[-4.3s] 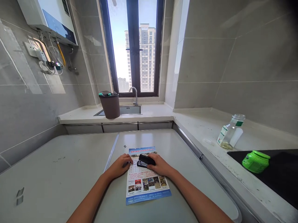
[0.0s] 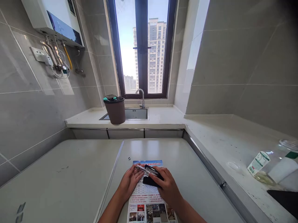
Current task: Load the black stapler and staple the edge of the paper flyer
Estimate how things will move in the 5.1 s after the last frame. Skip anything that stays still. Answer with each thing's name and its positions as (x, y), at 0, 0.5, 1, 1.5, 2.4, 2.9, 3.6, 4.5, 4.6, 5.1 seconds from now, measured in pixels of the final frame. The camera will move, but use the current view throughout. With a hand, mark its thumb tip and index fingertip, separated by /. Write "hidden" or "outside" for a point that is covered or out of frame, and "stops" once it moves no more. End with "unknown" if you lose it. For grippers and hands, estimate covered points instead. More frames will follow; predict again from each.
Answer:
black stapler: (151, 175) (151, 176) (154, 175) (152, 189) (150, 191) (153, 189) (158, 189) (158, 188) (157, 190) (157, 183)
left hand: (135, 163)/(140, 163) (138, 169)/(141, 166) (134, 163)/(133, 160) (135, 163)/(138, 164) (147, 189)/(147, 186) (146, 189)/(151, 184) (138, 168)/(139, 172) (129, 165)/(133, 164) (131, 166)/(135, 164) (142, 173)/(147, 171)
right hand: (161, 179)/(149, 173) (155, 178)/(148, 176) (158, 181)/(155, 172) (157, 195)/(153, 185) (151, 194)/(141, 192) (157, 185)/(149, 182) (176, 164)/(173, 157) (162, 179)/(158, 174) (159, 192)/(154, 180) (158, 186)/(156, 178)

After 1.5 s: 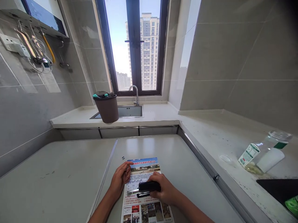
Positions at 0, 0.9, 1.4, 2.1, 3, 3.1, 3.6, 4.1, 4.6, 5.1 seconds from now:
black stapler: (148, 188) (145, 192) (148, 189) (154, 189) (153, 188) (153, 190) (153, 182) stops
left hand: (129, 164)/(133, 164) (141, 190)/(142, 187) (141, 190)/(146, 184) (132, 168)/(134, 172) (123, 166)/(127, 164) (125, 167)/(129, 164) (137, 174)/(142, 171) (137, 175)/(142, 170) (139, 182)/(141, 181) (139, 183)/(143, 181)
right hand: (153, 195)/(149, 185) (145, 195)/(135, 194) (152, 186)/(143, 184) (171, 161)/(168, 155) (157, 178)/(153, 174) (154, 192)/(149, 180) (153, 186)/(151, 177) stops

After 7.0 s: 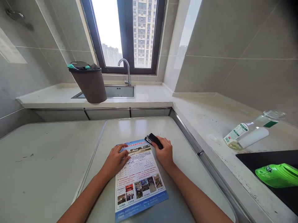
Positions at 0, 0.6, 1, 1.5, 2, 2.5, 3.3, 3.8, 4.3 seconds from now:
black stapler: (154, 141) (154, 141) (153, 145) (151, 145) (150, 145) (150, 146) (150, 146) (152, 144) (140, 156)
left hand: (129, 156)/(129, 155) (124, 154)/(128, 150) (124, 153)/(128, 149) (123, 153)/(128, 149) (123, 153)/(128, 149) (123, 154)/(128, 149) (124, 154)/(128, 149) (123, 153)/(128, 149) (123, 151)/(125, 146)
right hand: (153, 142)/(153, 137) (157, 141)/(154, 136) (153, 146)/(149, 141) (153, 147)/(144, 142) (151, 148)/(143, 144) (150, 148)/(142, 143) (152, 153)/(142, 146) (157, 147)/(149, 141) (143, 160)/(138, 154)

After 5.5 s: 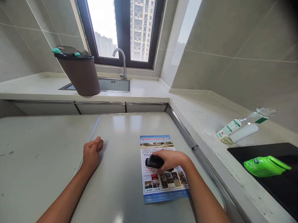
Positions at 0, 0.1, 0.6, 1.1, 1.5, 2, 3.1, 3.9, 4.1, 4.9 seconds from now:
black stapler: (156, 162) (157, 162) (130, 170) (130, 170) (130, 170) (130, 170) (130, 170) (141, 145) (137, 148) (136, 150)
printed paper flyer: (162, 169) (163, 169) (160, 168) (136, 167) (105, 174) (131, 175) (140, 174) stops
left hand: (101, 137)/(96, 151) (97, 137)/(92, 151) (87, 138)/(84, 151) (81, 139)/(79, 151) (79, 139)/(78, 152) (88, 139)/(83, 152) (123, 153)/(124, 152) (125, 153)/(127, 150) (126, 157)/(127, 150) (124, 158)/(126, 153)
right hand: (160, 174)/(157, 163) (159, 172)/(157, 162) (151, 138)/(152, 131) (128, 139)/(131, 129) (101, 141)/(106, 129) (125, 143)/(129, 131) (136, 164)/(135, 156) (146, 147)/(142, 141) (143, 150)/(139, 144) (150, 141)/(147, 150)

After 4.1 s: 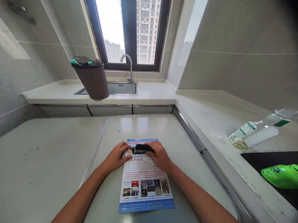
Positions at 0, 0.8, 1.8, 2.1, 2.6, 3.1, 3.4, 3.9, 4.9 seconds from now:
black stapler: (143, 149) (142, 151) (140, 152) (140, 152) (139, 152) (145, 148) (144, 153) (142, 157) (139, 158)
left hand: (132, 157)/(133, 150) (131, 158)/(132, 154) (131, 158)/(132, 154) (131, 156)/(132, 148) (126, 147)/(129, 142) (121, 142)/(122, 138) (118, 138)/(120, 141) (127, 145)/(127, 142) (130, 154)/(132, 149)
right hand: (148, 151)/(144, 145) (155, 143)/(153, 151) (144, 155)/(142, 145) (149, 152)/(143, 149) (146, 160)/(138, 161) (151, 151)/(146, 147) (147, 157)/(145, 150) (144, 160)/(141, 151) (138, 165)/(130, 158)

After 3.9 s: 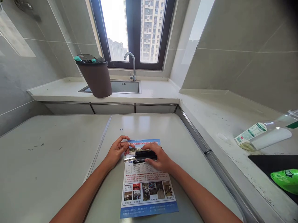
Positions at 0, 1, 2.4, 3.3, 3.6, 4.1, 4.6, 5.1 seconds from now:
black stapler: (144, 156) (142, 157) (143, 157) (143, 157) (143, 157) (143, 157) (142, 157) (139, 165)
left hand: (129, 143)/(130, 140) (133, 152)/(135, 147) (117, 136)/(121, 132) (114, 153)/(120, 150) (114, 154)/(122, 148) (117, 153)/(121, 152) (118, 155)/(124, 154) (120, 163)/(124, 161)
right hand: (146, 159)/(144, 150) (140, 163)/(133, 156) (167, 139)/(164, 139) (168, 146)/(159, 142) (168, 146)/(160, 145) (165, 147)/(158, 147) (144, 162)/(141, 149) (143, 171)/(139, 162)

